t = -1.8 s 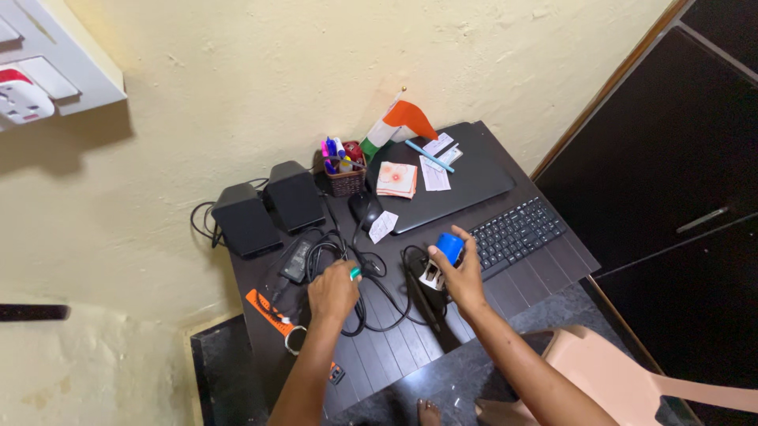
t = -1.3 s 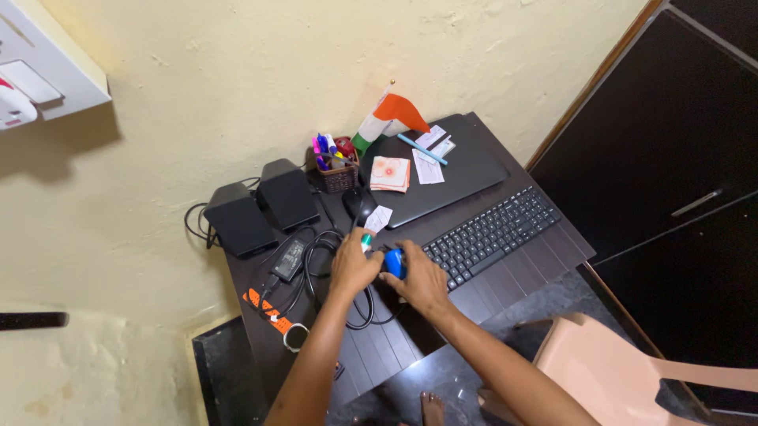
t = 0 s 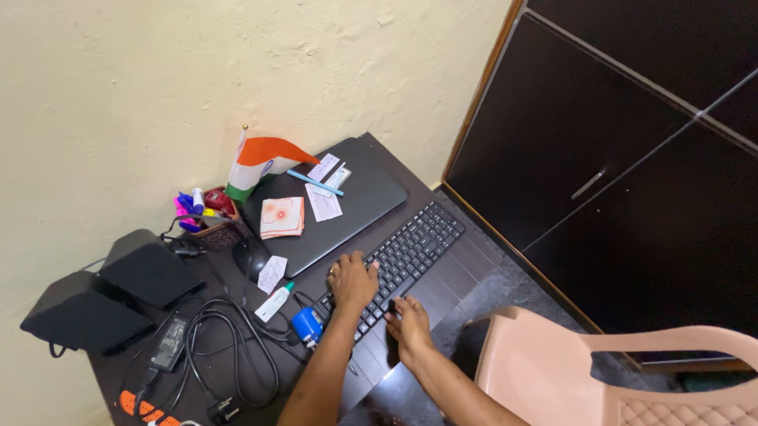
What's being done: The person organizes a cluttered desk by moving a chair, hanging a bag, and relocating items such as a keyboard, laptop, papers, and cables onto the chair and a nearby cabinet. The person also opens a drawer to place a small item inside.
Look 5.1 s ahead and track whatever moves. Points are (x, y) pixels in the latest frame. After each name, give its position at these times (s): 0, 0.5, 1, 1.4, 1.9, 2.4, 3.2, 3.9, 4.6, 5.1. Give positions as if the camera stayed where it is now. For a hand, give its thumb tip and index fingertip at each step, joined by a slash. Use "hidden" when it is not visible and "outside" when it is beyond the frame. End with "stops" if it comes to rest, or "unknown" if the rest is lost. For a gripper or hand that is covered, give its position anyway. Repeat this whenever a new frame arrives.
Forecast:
black keyboard: (393, 267) (427, 274) (508, 307) (544, 380) (573, 408) (562, 395) (567, 390) (567, 385) stops
left hand: (376, 265)/(358, 254) (394, 258)/(391, 262) (469, 298)/(468, 297) (508, 367)/(504, 364) (541, 403)/(537, 388) (539, 398)/(539, 380) (536, 401)/(535, 387) (550, 398)/(550, 392) (571, 362)/(576, 362) (429, 314)/(431, 311)
right hand: (399, 300)/(402, 297) (440, 290)/(427, 289) (512, 335)/(508, 323) (538, 400)/(544, 392) outside/(576, 422) (563, 415)/(566, 411) (577, 404)/(587, 399) (566, 394)/(581, 395) (592, 372)/(582, 358) (439, 319)/(434, 308)

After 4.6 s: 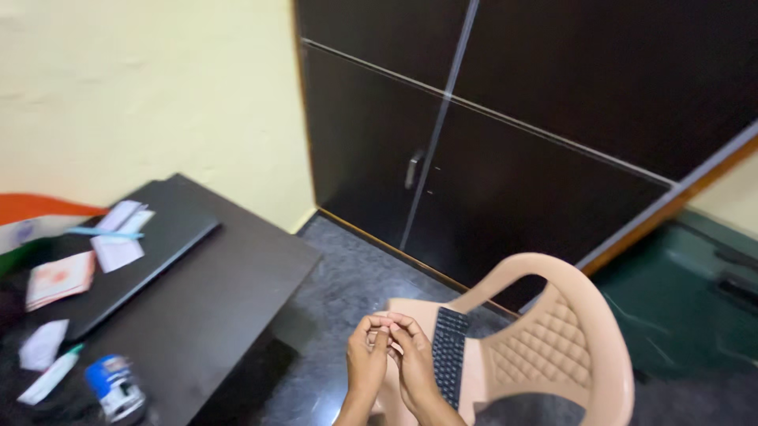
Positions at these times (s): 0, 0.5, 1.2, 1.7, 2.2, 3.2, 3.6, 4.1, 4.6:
white paper slips: (116, 251) (116, 251) (116, 251) (116, 251) (116, 251) (116, 251) (116, 251) (156, 241) (167, 239)
white card with black stripe: (120, 217) (120, 217) (120, 217) (120, 217) (139, 220) (162, 231) (185, 225) (161, 244) (171, 238)
light blue card: (139, 220) (139, 220) (139, 220) (139, 220) hidden hidden (181, 217) (151, 226) (167, 227)
left hand: (384, 327)/(389, 325) (232, 326)/(234, 323) (123, 322)/(124, 315) (144, 274)/(126, 254) (155, 274)/(138, 255) (155, 274)/(133, 251) (167, 278)/(132, 250) (153, 264)/(142, 252) (169, 258)/(157, 247)
right hand: (396, 328)/(389, 319) (237, 328)/(235, 319) (136, 307)/(136, 302) (148, 213)/(139, 200) (159, 225)/(126, 206) (173, 241)/(167, 217) (180, 222)/(191, 222) (163, 241)/(176, 237) (177, 244)/(186, 233)

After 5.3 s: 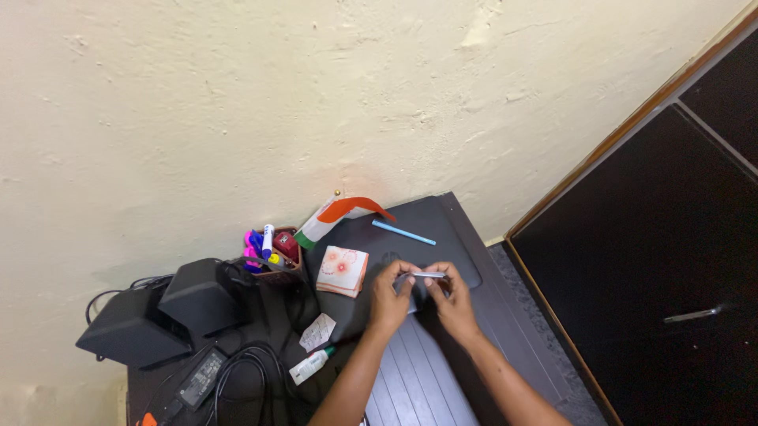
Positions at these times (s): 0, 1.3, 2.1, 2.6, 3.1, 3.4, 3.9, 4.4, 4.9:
white glue bottle with green cap: (309, 366) (309, 366) (309, 366) (309, 366) (309, 366) (309, 366) (306, 377) stops
white paper slips: (424, 275) (327, 285) (253, 352) (234, 360) (238, 357) (240, 363) (239, 367) stops
white card with black stripe: (426, 276) (323, 295) (236, 380) (208, 392) (214, 388) (215, 393) (213, 398) stops
light blue pen: (404, 233) (372, 242) (299, 262) (277, 250) (285, 252) stops
crumpled paper scrap: (317, 333) (317, 333) (317, 333) (317, 333) (317, 333) (311, 340) (298, 351) (312, 372) (318, 379)
left hand: (411, 279)/(413, 272) (325, 293)/(323, 282) (249, 367)/(250, 351) (223, 377)/(225, 355) (229, 373)/(232, 358) (231, 379)/(235, 361) (232, 381)/(237, 365) (232, 382)/(239, 366) (235, 384)/(243, 366)
right hand: (425, 281)/(426, 270) (394, 253)/(391, 237) (304, 272)/(299, 267) (270, 257)/(274, 223) (283, 274)/(280, 249) (303, 356)/(293, 347) (294, 371)/(284, 373) (304, 374)/(291, 382) (311, 380)/(288, 369)

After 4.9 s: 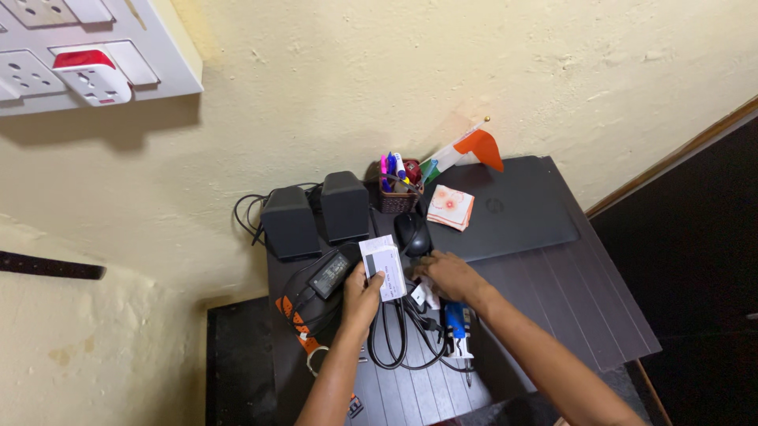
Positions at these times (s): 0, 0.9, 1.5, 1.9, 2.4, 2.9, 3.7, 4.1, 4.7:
white glue bottle with green cap: (422, 295) (452, 291) (481, 293) (497, 294) (519, 296) stops
white paper slips: (383, 266) (422, 272) (422, 284) (415, 274) (434, 306) (453, 334) (443, 308) (398, 289) (394, 282)
white card with black stripe: (384, 273) (463, 305) (532, 333) (532, 333) (546, 336) (558, 344) (540, 343) (518, 339) (514, 308)
light blue card: hidden hidden (461, 335) (461, 335) (461, 335) (480, 350) (475, 302) (435, 298) (461, 282)
crumpled paper scrap: (430, 296) (443, 278) (437, 266) (484, 257) (504, 277) stops
left hand: (382, 274)/(385, 262) (438, 287)/(427, 275) (429, 277)/(422, 273) (418, 281)/(420, 266) (436, 306)/(437, 301) (454, 335)/(450, 322) (446, 305)/(438, 279) (400, 288)/(390, 276) (392, 279)/(389, 263)
right hand: (435, 288)/(415, 277) (449, 294)/(424, 258) (448, 273)/(434, 250) (494, 266)/(491, 237) (527, 319)/(531, 291) (530, 355)/(542, 323) (502, 317)/(490, 313) (481, 304)/(472, 297) (478, 278)/(501, 252)

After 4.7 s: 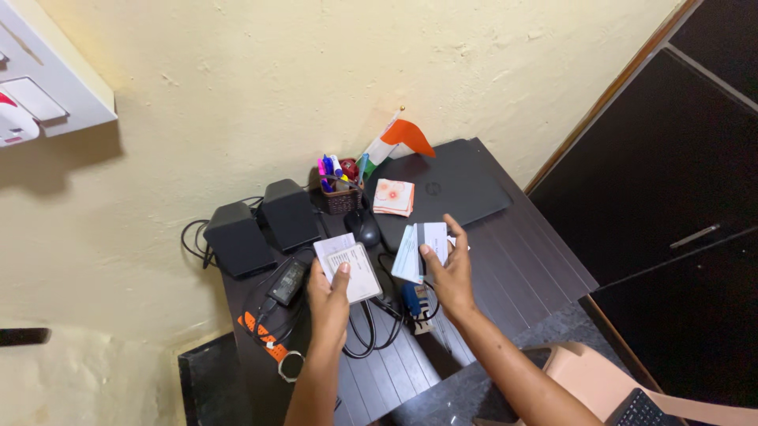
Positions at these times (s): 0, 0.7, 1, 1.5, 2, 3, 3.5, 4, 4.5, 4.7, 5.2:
dark HP laptop: (435, 191) (435, 191) (435, 191) (435, 191) (435, 191) (435, 191) (441, 189) (437, 190) (441, 180) (439, 183) (466, 181)
white paper slips: (348, 269) (376, 267) (381, 272) (376, 262) (365, 251) (406, 212) (420, 214) (409, 215) (390, 200) (389, 206) (396, 204)
white card with black stripe: (432, 247) (377, 262) hidden hidden hidden hidden hidden hidden hidden hidden hidden
crumpled paper scrap: (455, 248) (455, 248) (455, 248) (455, 248) (430, 254) (438, 255) hidden hidden hidden hidden hidden
folded orange floral handkerchief: (393, 198) (393, 198) (393, 198) (393, 198) (393, 198) (425, 237) (441, 251) stops
left hand: (346, 266)/(341, 252) (376, 274)/(371, 253) (376, 285)/(369, 265) (383, 268)/(372, 252) (375, 252)/(375, 239) (416, 218)/(414, 210) (424, 225)/(411, 211) (416, 224)/(403, 219) (401, 203)/(387, 200) (402, 210)/(390, 207) (407, 209)/(403, 204)
right hand: (423, 247)/(440, 221) (388, 272)/(388, 259) (387, 281)/(389, 258) (425, 250)/(426, 232) (444, 261)/(440, 251) (444, 240)/(430, 226) (506, 193)/(523, 177) (503, 184)/(507, 192) (514, 161)/(500, 169) (478, 182)/(470, 185) (498, 188)/(489, 192)

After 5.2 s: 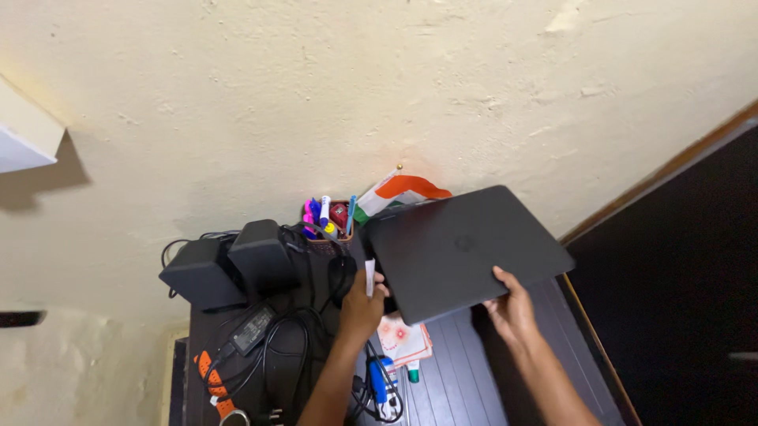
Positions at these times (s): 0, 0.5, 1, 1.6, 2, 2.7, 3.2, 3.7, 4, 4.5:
dark HP laptop: (467, 248) (493, 351) outside outside outside outside outside outside outside outside
white paper slips: (370, 277) (420, 289) (502, 398) outside outside outside outside outside outside outside
left hand: (380, 285)/(378, 276) (426, 305)/(427, 290) outside/(509, 398) outside outside outside outside outside stops
right hand: (497, 270)/(489, 270) (560, 386)/(550, 373) outside outside outside outside outside outside outside outside

